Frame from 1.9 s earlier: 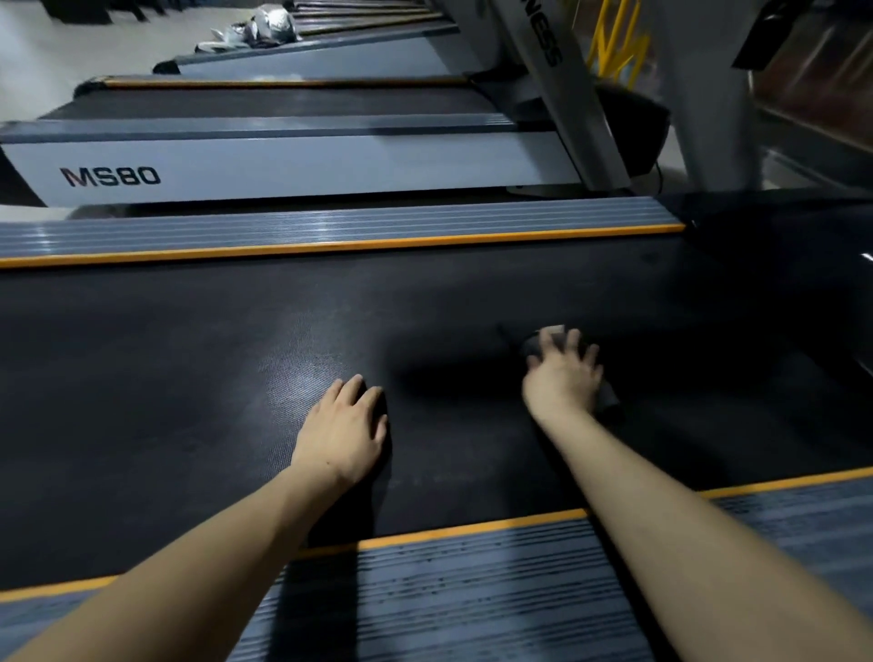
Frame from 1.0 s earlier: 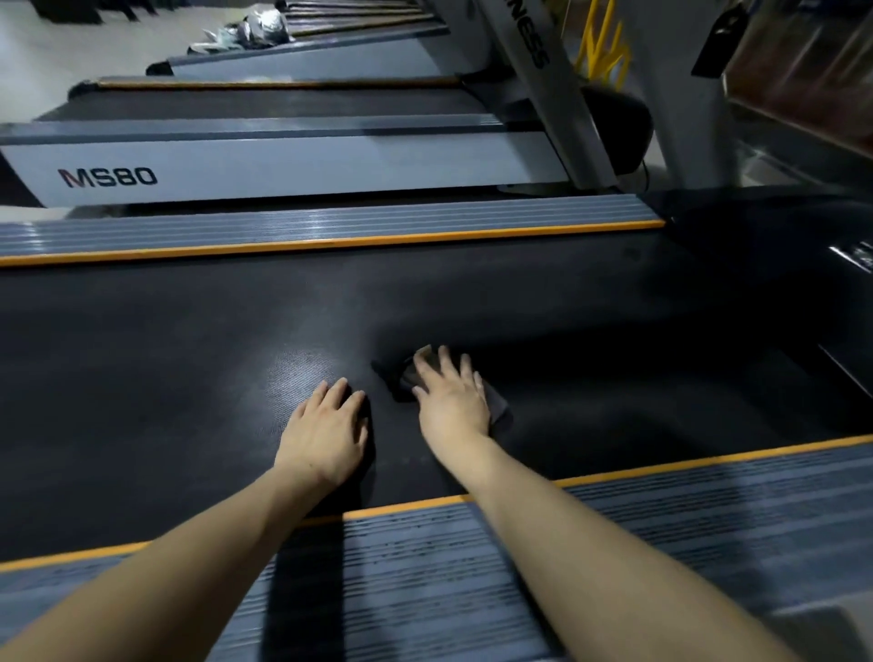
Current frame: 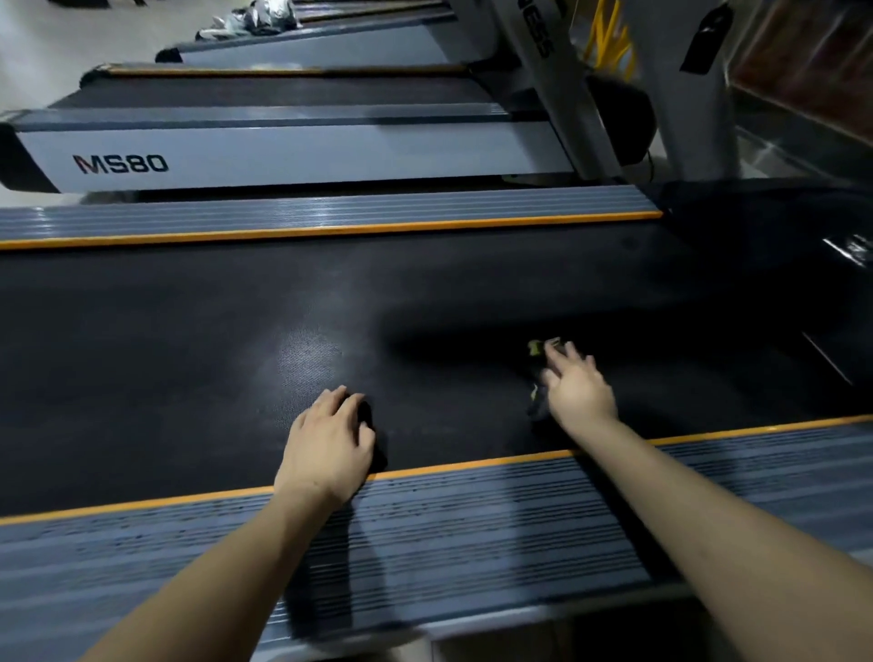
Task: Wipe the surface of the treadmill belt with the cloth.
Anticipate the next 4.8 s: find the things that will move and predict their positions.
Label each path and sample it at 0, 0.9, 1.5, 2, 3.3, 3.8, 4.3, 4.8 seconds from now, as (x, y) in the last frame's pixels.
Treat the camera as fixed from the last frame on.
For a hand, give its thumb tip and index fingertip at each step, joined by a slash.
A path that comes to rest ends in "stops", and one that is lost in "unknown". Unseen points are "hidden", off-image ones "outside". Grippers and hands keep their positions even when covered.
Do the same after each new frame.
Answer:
dark grey cloth: (552, 375) (515, 376) (485, 385) (427, 359) (550, 373) (525, 378) (566, 380) (404, 408)
left hand: (362, 421)/(360, 394) (356, 424)/(354, 401) (357, 428)/(356, 407) (356, 426)/(358, 404) (353, 427)/(354, 414) stops
right hand: (546, 370)/(547, 345) (506, 384)/(508, 358) (484, 393)/(486, 367) (436, 358)/(430, 337) (546, 381)/(564, 364) (519, 391)/(539, 377) (569, 397)/(580, 376) (417, 419)/(420, 396)

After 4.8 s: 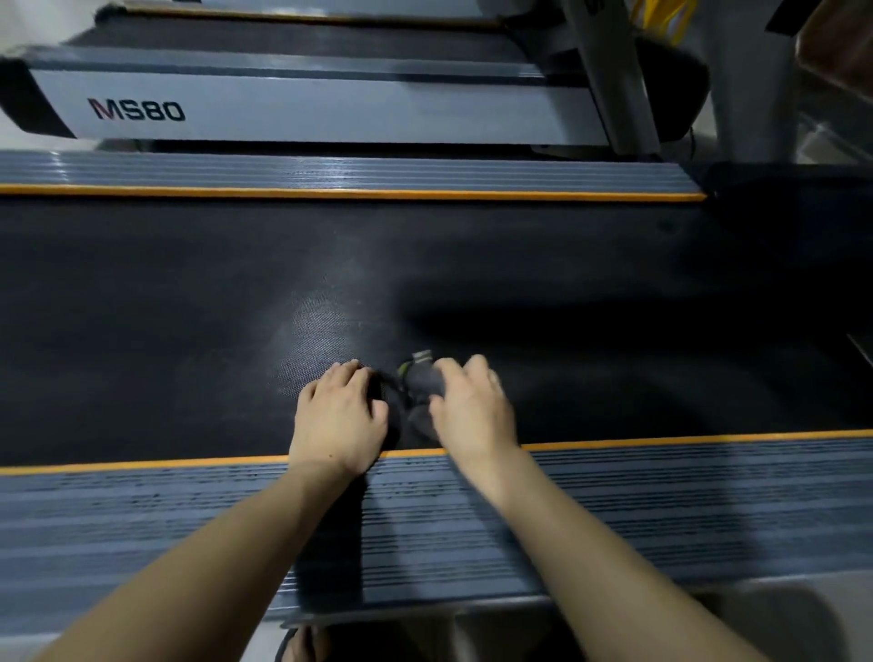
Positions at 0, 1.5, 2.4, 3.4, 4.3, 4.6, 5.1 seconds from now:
dark grey cloth: (424, 386) (365, 330) (269, 282) (330, 252) (310, 208) (409, 214) (405, 210)
left hand: (372, 401)/(369, 382) (288, 373)/(292, 347) (139, 335)/(156, 301) (249, 270)/(256, 256) (243, 243)/(252, 238) (244, 248)/(249, 245) (244, 246)/(252, 231)
right hand: (437, 398)/(442, 375) (361, 339)/(381, 314) (257, 279)/(282, 269) (328, 251)/(342, 233) (311, 212)/(313, 205) (410, 212)/(418, 209) (392, 224)/(412, 204)

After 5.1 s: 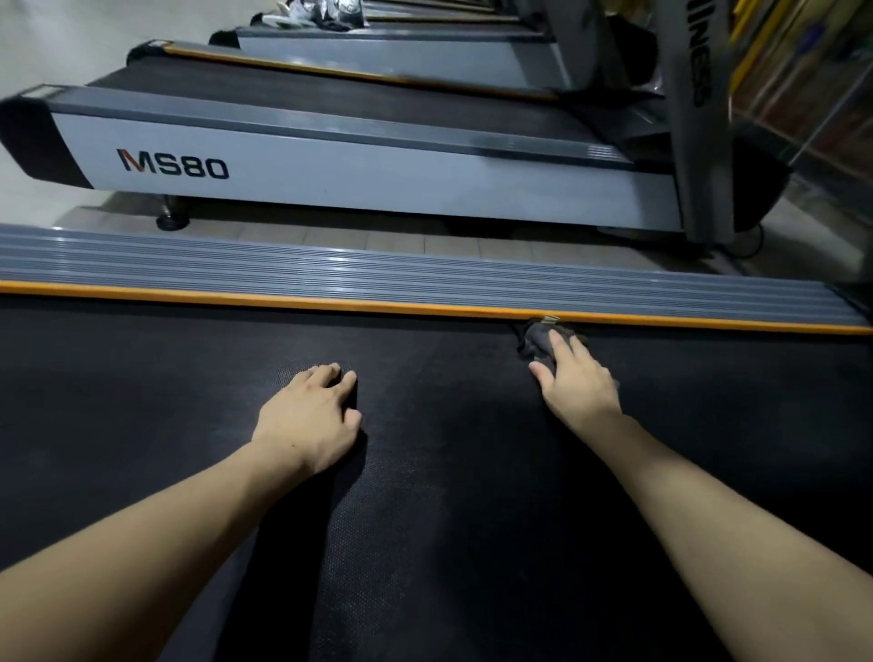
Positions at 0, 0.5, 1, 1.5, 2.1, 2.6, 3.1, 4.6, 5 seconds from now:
dark grey cloth: (548, 343) (402, 339) (377, 331) (494, 339) (533, 351) (576, 367) (552, 376) (363, 417) (577, 423)
left hand: (351, 400)/(354, 368) (346, 406)/(350, 368) (344, 408)/(348, 377) (374, 439)/(353, 390) (379, 456)/(355, 400) (376, 455)/(354, 397) (376, 453)/(354, 398) (304, 482)/(303, 443) (313, 499)/(310, 454)
right hand: (534, 363)/(554, 333) (412, 358)/(402, 336) (379, 351)/(370, 329) (492, 359)/(491, 346) (532, 368)/(527, 352) (585, 385)/(582, 365) (557, 399)/(550, 370) (369, 440)/(356, 411) (586, 443)/(585, 418)

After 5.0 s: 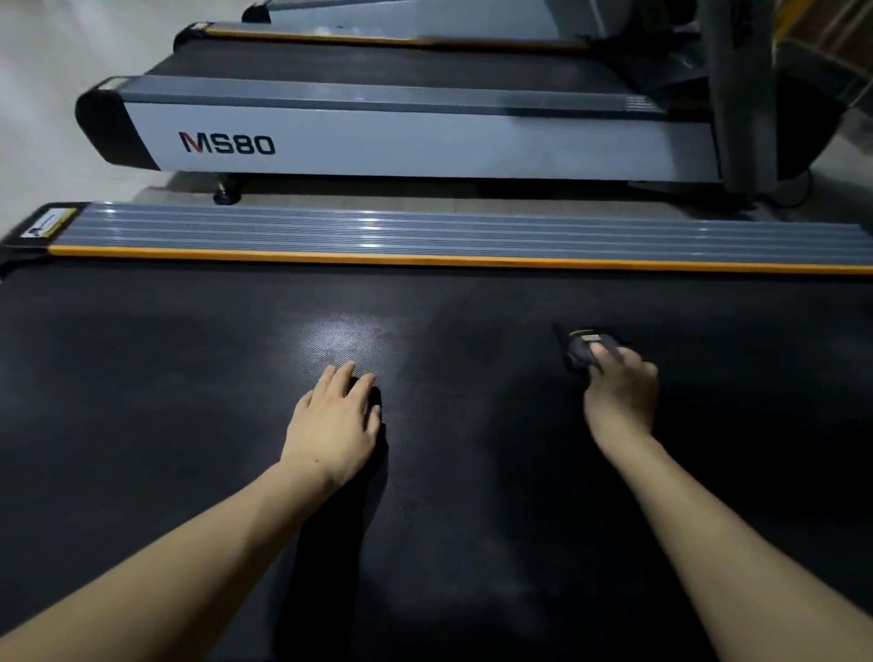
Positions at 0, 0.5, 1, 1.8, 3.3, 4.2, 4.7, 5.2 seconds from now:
dark grey cloth: (593, 352) (570, 363) (492, 378) (635, 401) (507, 423) (545, 420) (468, 527) (428, 431)
left hand: (375, 404)/(370, 373) (388, 426)/(382, 391) (390, 447)/(382, 411) (406, 466)/(400, 426) (396, 506)/(397, 470) (375, 572)/(373, 516) (367, 580)/(362, 526) (364, 577)/(361, 523)
right hand: (601, 369)/(601, 349) (571, 384)/(564, 362) (503, 408)/(496, 382) (623, 423)/(629, 404) (499, 450)/(499, 423) (542, 445)/(539, 422) (479, 558)/(464, 525) (431, 449)/(421, 425)

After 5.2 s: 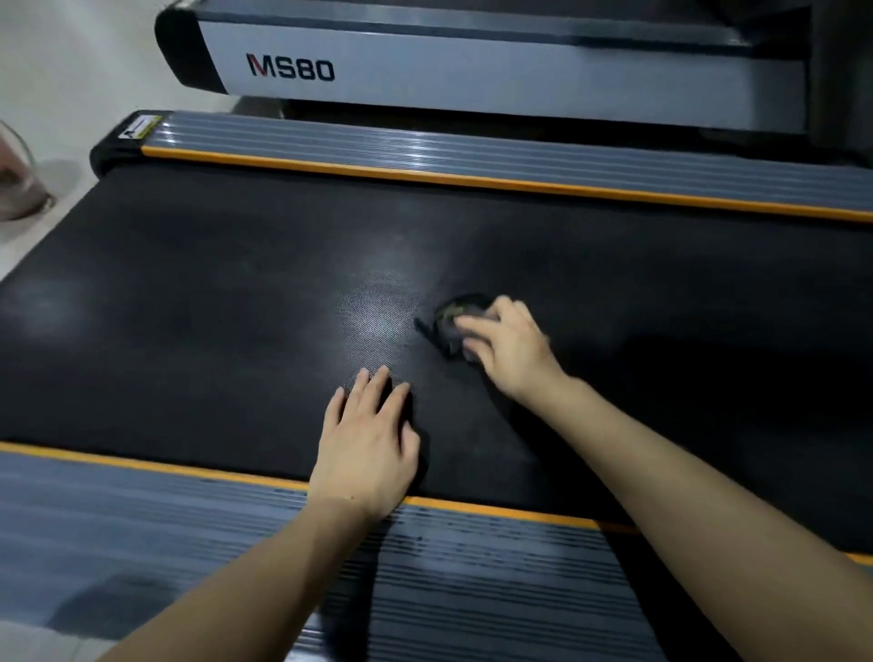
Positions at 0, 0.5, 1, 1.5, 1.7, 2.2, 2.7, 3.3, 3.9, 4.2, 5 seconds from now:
dark grey cloth: (467, 325) (469, 282) (484, 285) (508, 328) (517, 322) (556, 300) (588, 306) (603, 328) (538, 403) (592, 426) (585, 430)
left hand: (403, 426)/(402, 392) (400, 423)/(397, 391) (404, 426)/(405, 392) (411, 432)/(416, 395) (416, 433)/(424, 399) (417, 432)/(423, 402) (418, 433)/(426, 408) (412, 436)/(422, 409) (399, 440)/(406, 407) (376, 448)/(378, 425) (376, 445)/(377, 433)
right hand: (468, 341)/(461, 319) (460, 301)/(463, 281) (481, 294)/(484, 279) (509, 337)/(508, 320) (517, 335)/(517, 316) (552, 308)/(556, 297) (586, 315)/(592, 307) (600, 336)/(605, 328) (530, 419)/(537, 407) (592, 441)/(598, 425) (568, 446)/(587, 417)

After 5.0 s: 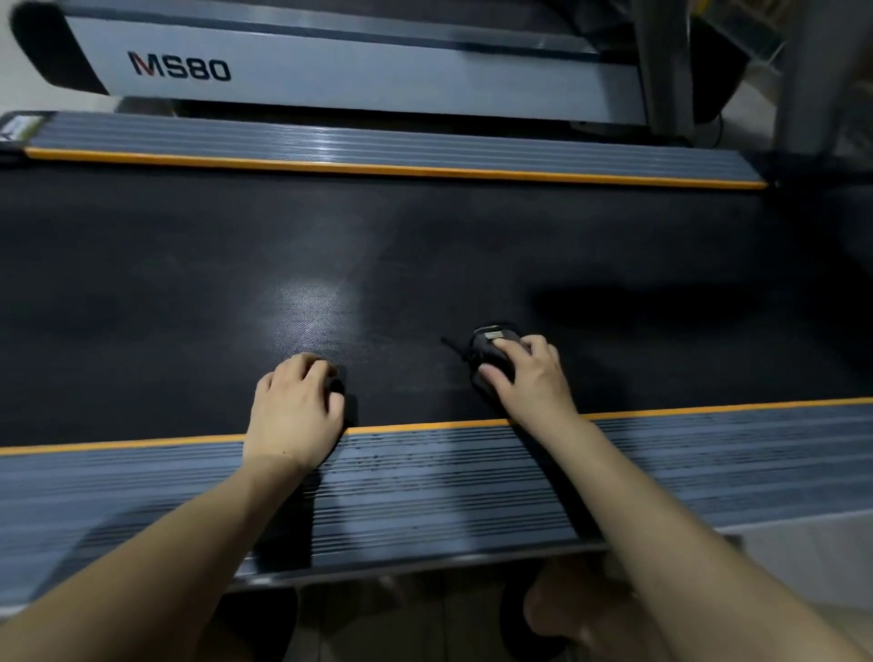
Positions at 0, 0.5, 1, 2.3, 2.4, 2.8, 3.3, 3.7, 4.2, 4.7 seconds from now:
dark grey cloth: (496, 355) (491, 350) (518, 343) (539, 356) (458, 358) (507, 357) (355, 365) (309, 346) (303, 364) (300, 360)
left hand: (327, 392)/(326, 385) (328, 393)/(327, 386) (329, 393)/(329, 378) (330, 392)/(328, 380) (328, 391)/(325, 379) (326, 388)/(325, 377) (294, 371)/(301, 356) (237, 370)/(245, 352) (214, 395)/(227, 382) (229, 389)/(239, 371)
right hand: (484, 369)/(497, 346) (495, 368)/(497, 341) (524, 365)/(517, 344) (533, 373)/(540, 354) (448, 375)/(453, 359) (511, 376)/(510, 355) (355, 389)/(356, 366) (312, 370)/(315, 343) (297, 385)/(305, 359) (305, 377)/(303, 356)

